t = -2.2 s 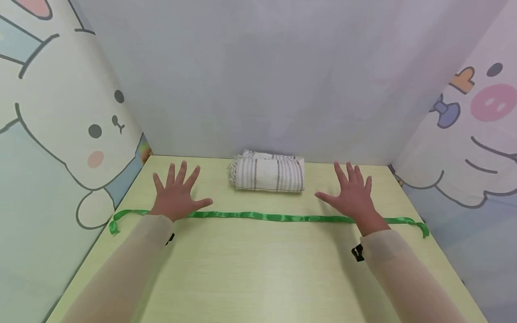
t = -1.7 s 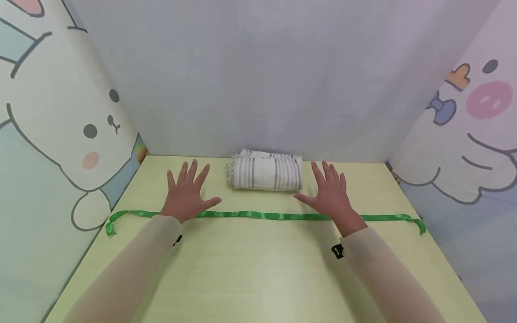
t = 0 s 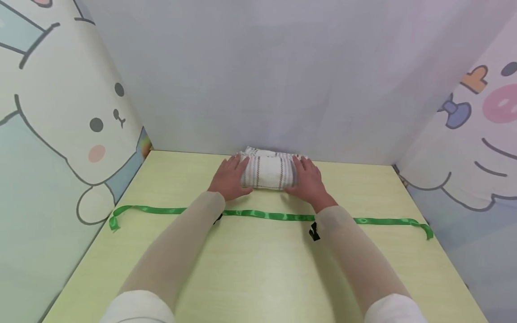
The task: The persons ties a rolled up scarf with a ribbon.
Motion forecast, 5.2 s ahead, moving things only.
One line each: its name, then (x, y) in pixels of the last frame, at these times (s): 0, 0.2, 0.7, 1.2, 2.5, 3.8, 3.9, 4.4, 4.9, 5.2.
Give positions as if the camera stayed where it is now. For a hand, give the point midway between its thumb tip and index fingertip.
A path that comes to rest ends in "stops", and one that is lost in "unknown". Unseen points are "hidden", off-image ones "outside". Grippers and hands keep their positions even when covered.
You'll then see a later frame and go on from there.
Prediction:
left hand: (249, 173) (250, 173) (252, 172) (254, 172) (250, 168) (244, 163) (244, 163) (245, 167) (245, 172) (243, 174)

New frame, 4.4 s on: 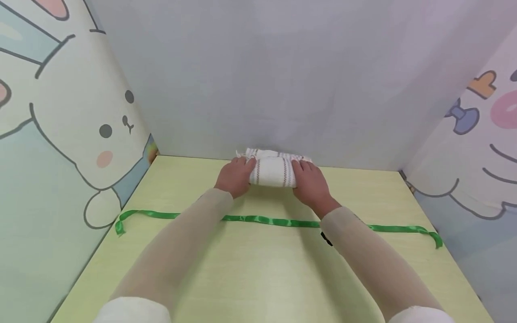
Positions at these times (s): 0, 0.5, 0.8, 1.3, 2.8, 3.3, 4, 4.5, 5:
rolled white striped scarf: (273, 169) (274, 173) (274, 175) (273, 177) (273, 186) (274, 188) (276, 197) (277, 200) (278, 203)
left hand: (250, 171) (250, 177) (248, 179) (244, 178) (238, 182) (240, 181) (249, 183) (254, 182) (259, 182)
right hand: (296, 173) (296, 179) (295, 182) (297, 186) (294, 199) (288, 206) (276, 223) (273, 227) (268, 228)

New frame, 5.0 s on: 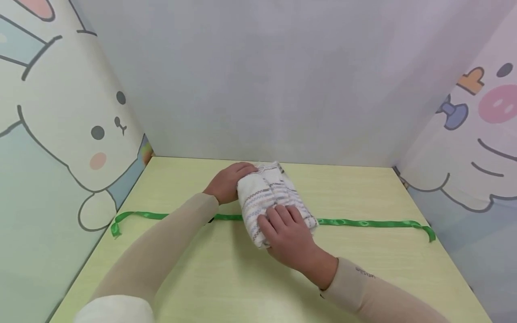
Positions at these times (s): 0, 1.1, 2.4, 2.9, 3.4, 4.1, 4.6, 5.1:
rolled white striped scarf: (273, 201) (274, 209) (267, 218) stops
left hand: (254, 180) (262, 185) (260, 186) (249, 191) (252, 203) (263, 210) (256, 199) (249, 187)
right hand: (263, 226) (262, 232) (262, 236) (281, 226) (285, 220) (281, 223) stops

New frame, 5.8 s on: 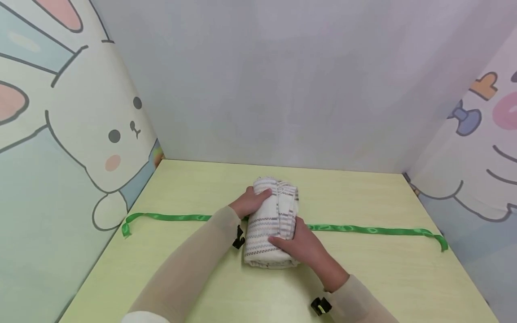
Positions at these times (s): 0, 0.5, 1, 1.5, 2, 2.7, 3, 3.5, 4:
green satin ribbon: (316, 227) (316, 227) (316, 227) (316, 227) (316, 227) (244, 216) (245, 216) (299, 223) (301, 221)
left hand: (262, 191) (262, 193) (260, 191) (246, 200) (244, 214) (241, 219) (244, 220) (241, 219) (241, 217)
right hand: (274, 231) (275, 229) (280, 228) (301, 219) (304, 222) (304, 228) (304, 230) (303, 228) (308, 221)

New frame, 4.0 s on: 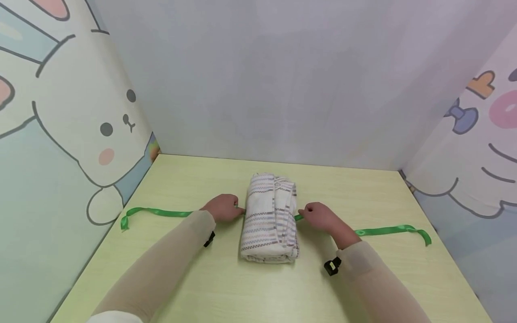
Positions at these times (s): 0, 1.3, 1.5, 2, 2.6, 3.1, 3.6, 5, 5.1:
left hand: (238, 213) (208, 211) (193, 212) (173, 212) (157, 214) (148, 214) (146, 213) (211, 217) (212, 220)
right hand: (306, 217) (323, 219) (332, 222) (351, 226) (380, 226) unknown

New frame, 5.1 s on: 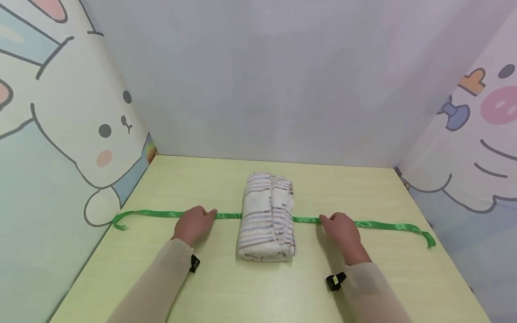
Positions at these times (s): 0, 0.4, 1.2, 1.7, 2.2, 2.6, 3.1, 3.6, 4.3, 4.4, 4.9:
green satin ribbon: (298, 220) (298, 220) (299, 214) (296, 207) (297, 207) (298, 208) (299, 210) (298, 210) (298, 202) (297, 201) (290, 201)
left hand: (210, 220) (218, 223) (226, 211) (230, 207) (232, 211) (231, 204) (222, 199) (219, 194) (222, 189) (224, 188) (234, 187)
right hand: (327, 225) (317, 225) (307, 212) (299, 206) (301, 200) (310, 197) (317, 194) (322, 194) (310, 190) (310, 189) (300, 189)

